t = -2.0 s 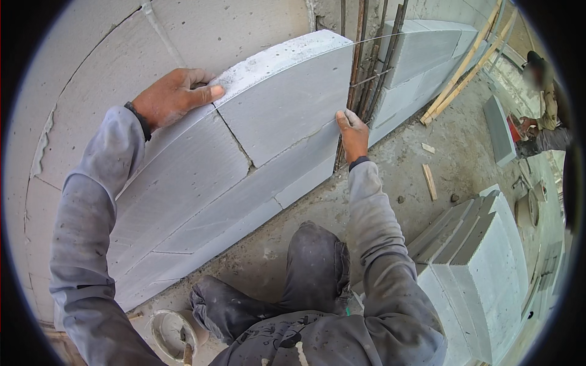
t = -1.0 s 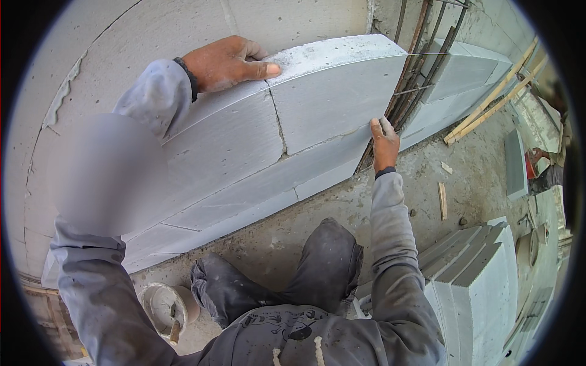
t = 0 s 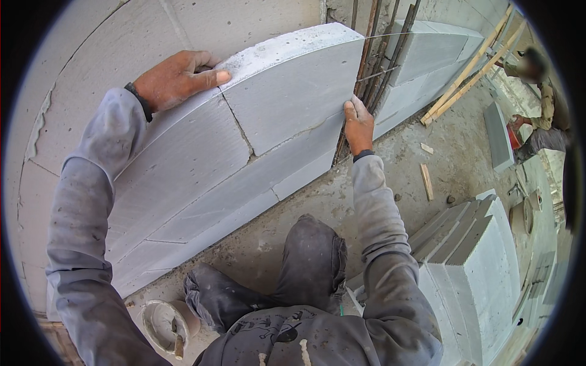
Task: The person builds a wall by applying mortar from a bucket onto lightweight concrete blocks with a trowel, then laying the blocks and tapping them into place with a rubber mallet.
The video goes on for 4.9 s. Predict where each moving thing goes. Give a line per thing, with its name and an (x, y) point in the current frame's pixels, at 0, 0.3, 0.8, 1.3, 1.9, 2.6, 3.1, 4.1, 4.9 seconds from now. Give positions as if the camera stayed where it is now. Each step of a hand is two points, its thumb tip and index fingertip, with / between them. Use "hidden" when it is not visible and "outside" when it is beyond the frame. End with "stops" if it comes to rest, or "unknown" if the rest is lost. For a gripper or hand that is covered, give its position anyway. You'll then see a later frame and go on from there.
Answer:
rubber mallet with green handle: (342, 309) (342, 309) (325, 252) (386, 140) (292, 13) (287, 27) (292, 35) outside outside
light grey concrete block: (293, 87) (264, 97) (286, 87) (302, 67) (314, 65) stops
left hand: (230, 77)/(214, 71) (216, 61)/(214, 46) (221, 81)/(225, 60) (225, 93)/(241, 66) (219, 111)/(237, 77) (217, 114)/(235, 78) (216, 111)/(234, 79) (273, 81)/(262, 60) (272, 76)/(261, 65)
right hand: (349, 103)/(353, 96) (369, 188)/(364, 189) (323, 264)/(329, 265) (359, 204)/(368, 208) (267, 65)/(289, 82) (260, 68)/(284, 83) (269, 74)/(290, 87) (303, 29)/(319, 56) (302, 31)/(318, 66)

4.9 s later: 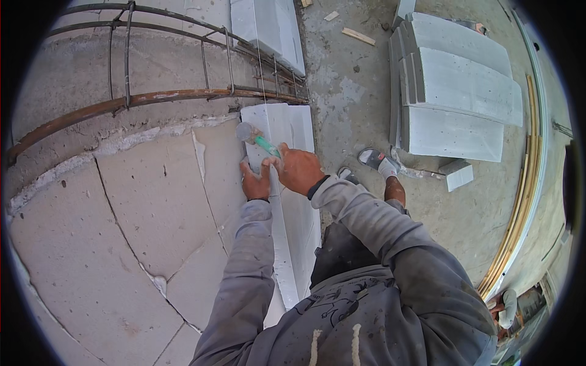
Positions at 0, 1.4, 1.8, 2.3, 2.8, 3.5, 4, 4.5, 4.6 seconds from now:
rubber mallet with green handle: (259, 141) (259, 139) (256, 143) (256, 142) (256, 141) (249, 142) (303, 157) (457, 184) (463, 186)
left hand: (266, 160)/(248, 157) (265, 161)/(246, 158) (265, 162)/(247, 159) (264, 162)/(245, 158) (265, 162)/(246, 158) (264, 163)/(247, 160) (263, 162)/(244, 158) (260, 180)/(242, 183) (263, 194)/(246, 197)
right hand: (269, 161)/(283, 151) (274, 161)/(282, 150) (273, 161)/(282, 149) (273, 161)/(282, 149) (272, 160)/(282, 150) (270, 161)/(279, 150) (325, 173)/(331, 164) (460, 197)/(463, 201) (465, 201)/(467, 202)

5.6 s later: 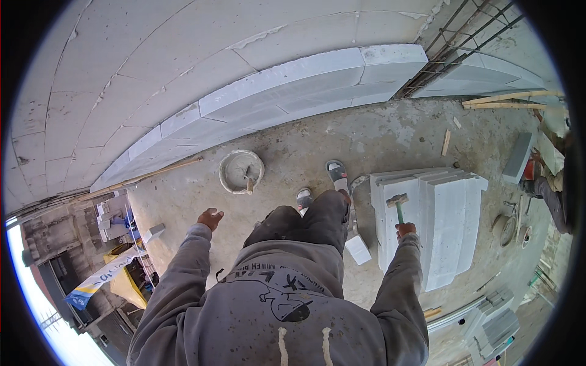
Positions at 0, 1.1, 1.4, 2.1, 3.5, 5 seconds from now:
steel trowel with wooden handle: (248, 179) (248, 179) (248, 179) (248, 179) (254, 187) (382, 123)
left hand: (223, 211)/(216, 208) (263, 267)/(267, 273) (271, 257)/(269, 259) (266, 281)/(270, 280) (267, 260)/(271, 259) (226, 196)/(228, 196)
right hand: (397, 225)/(398, 228) (334, 93)/(340, 97) (322, 145)/(327, 146) (269, 187)/(277, 182) (284, 194)/(279, 183) (375, 147)/(381, 149)

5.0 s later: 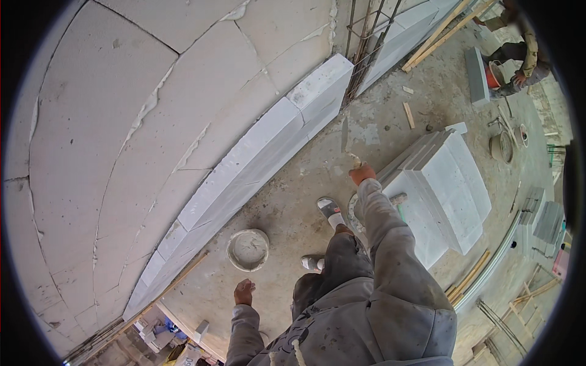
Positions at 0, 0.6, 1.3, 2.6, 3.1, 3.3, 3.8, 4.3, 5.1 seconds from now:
steel trowel with wooden handle: (348, 148) (339, 123) (313, 158) (300, 147) (302, 147) (297, 153) (343, 183) (360, 187) (340, 224)
left hand: (248, 281)/(249, 280) (265, 250)/(263, 249) (274, 238)/(272, 237) (274, 228)/(272, 227) (281, 228)/(276, 226) (288, 224)/(282, 223) (271, 231)/(268, 230) (262, 259)/(263, 258) (266, 313)/(267, 311)
right hand: (353, 172)/(360, 169) (347, 147)/(352, 144) (322, 184)/(325, 182) (306, 172)/(311, 174) (321, 175)/(323, 172) (321, 185)/(322, 177) (355, 203)/(359, 197) (372, 204)/(378, 191) (345, 215)/(351, 207)

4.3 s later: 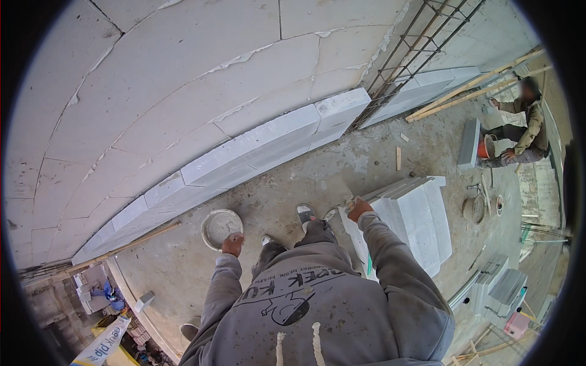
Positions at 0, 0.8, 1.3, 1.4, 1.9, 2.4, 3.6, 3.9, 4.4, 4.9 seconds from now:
steel trowel with wooden handle: (343, 194) (316, 224) (228, 212) (223, 214) (231, 188) (190, 193) (242, 221) (202, 244) (214, 240) (270, 256)
left hand: (240, 235)/(240, 235) (224, 293)/(224, 292) (240, 310)/(242, 308) (231, 308)/(233, 306) (220, 301)/(223, 300) (235, 304)/(239, 302) (238, 325)/(240, 323) (216, 329)/(218, 327) (227, 327)/(228, 326) (175, 293)/(180, 292)
right hand: (350, 211)/(357, 203) (324, 216)/(330, 211) (252, 216)/(257, 203) (248, 216)/(253, 203) (250, 190)/(252, 184) (210, 195)/(213, 188) (259, 221)/(262, 215) (228, 247)/(231, 234) (233, 244)/(242, 237) (278, 272)/(286, 264)

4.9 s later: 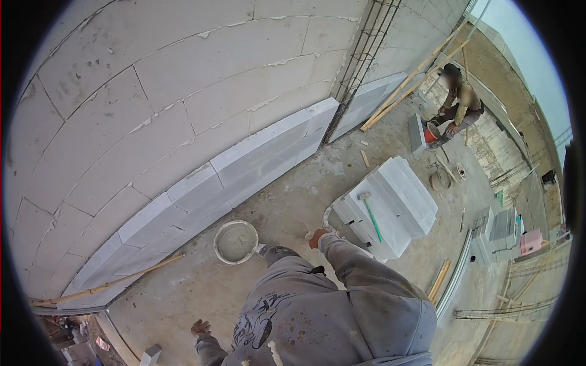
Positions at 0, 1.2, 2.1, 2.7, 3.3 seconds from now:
steel trowel with wooden handle: (302, 231) (300, 202) (249, 229) (258, 232) hidden
left hand: (198, 317)/(202, 316) (222, 284)/(223, 286) (267, 321)/(269, 325) (245, 327)/(244, 329) (328, 365)/outside
right hand: (311, 248)/(315, 242) (309, 215)/(316, 212) (264, 230)/(263, 228) (278, 226)/(277, 222) (222, 285)/(220, 282)

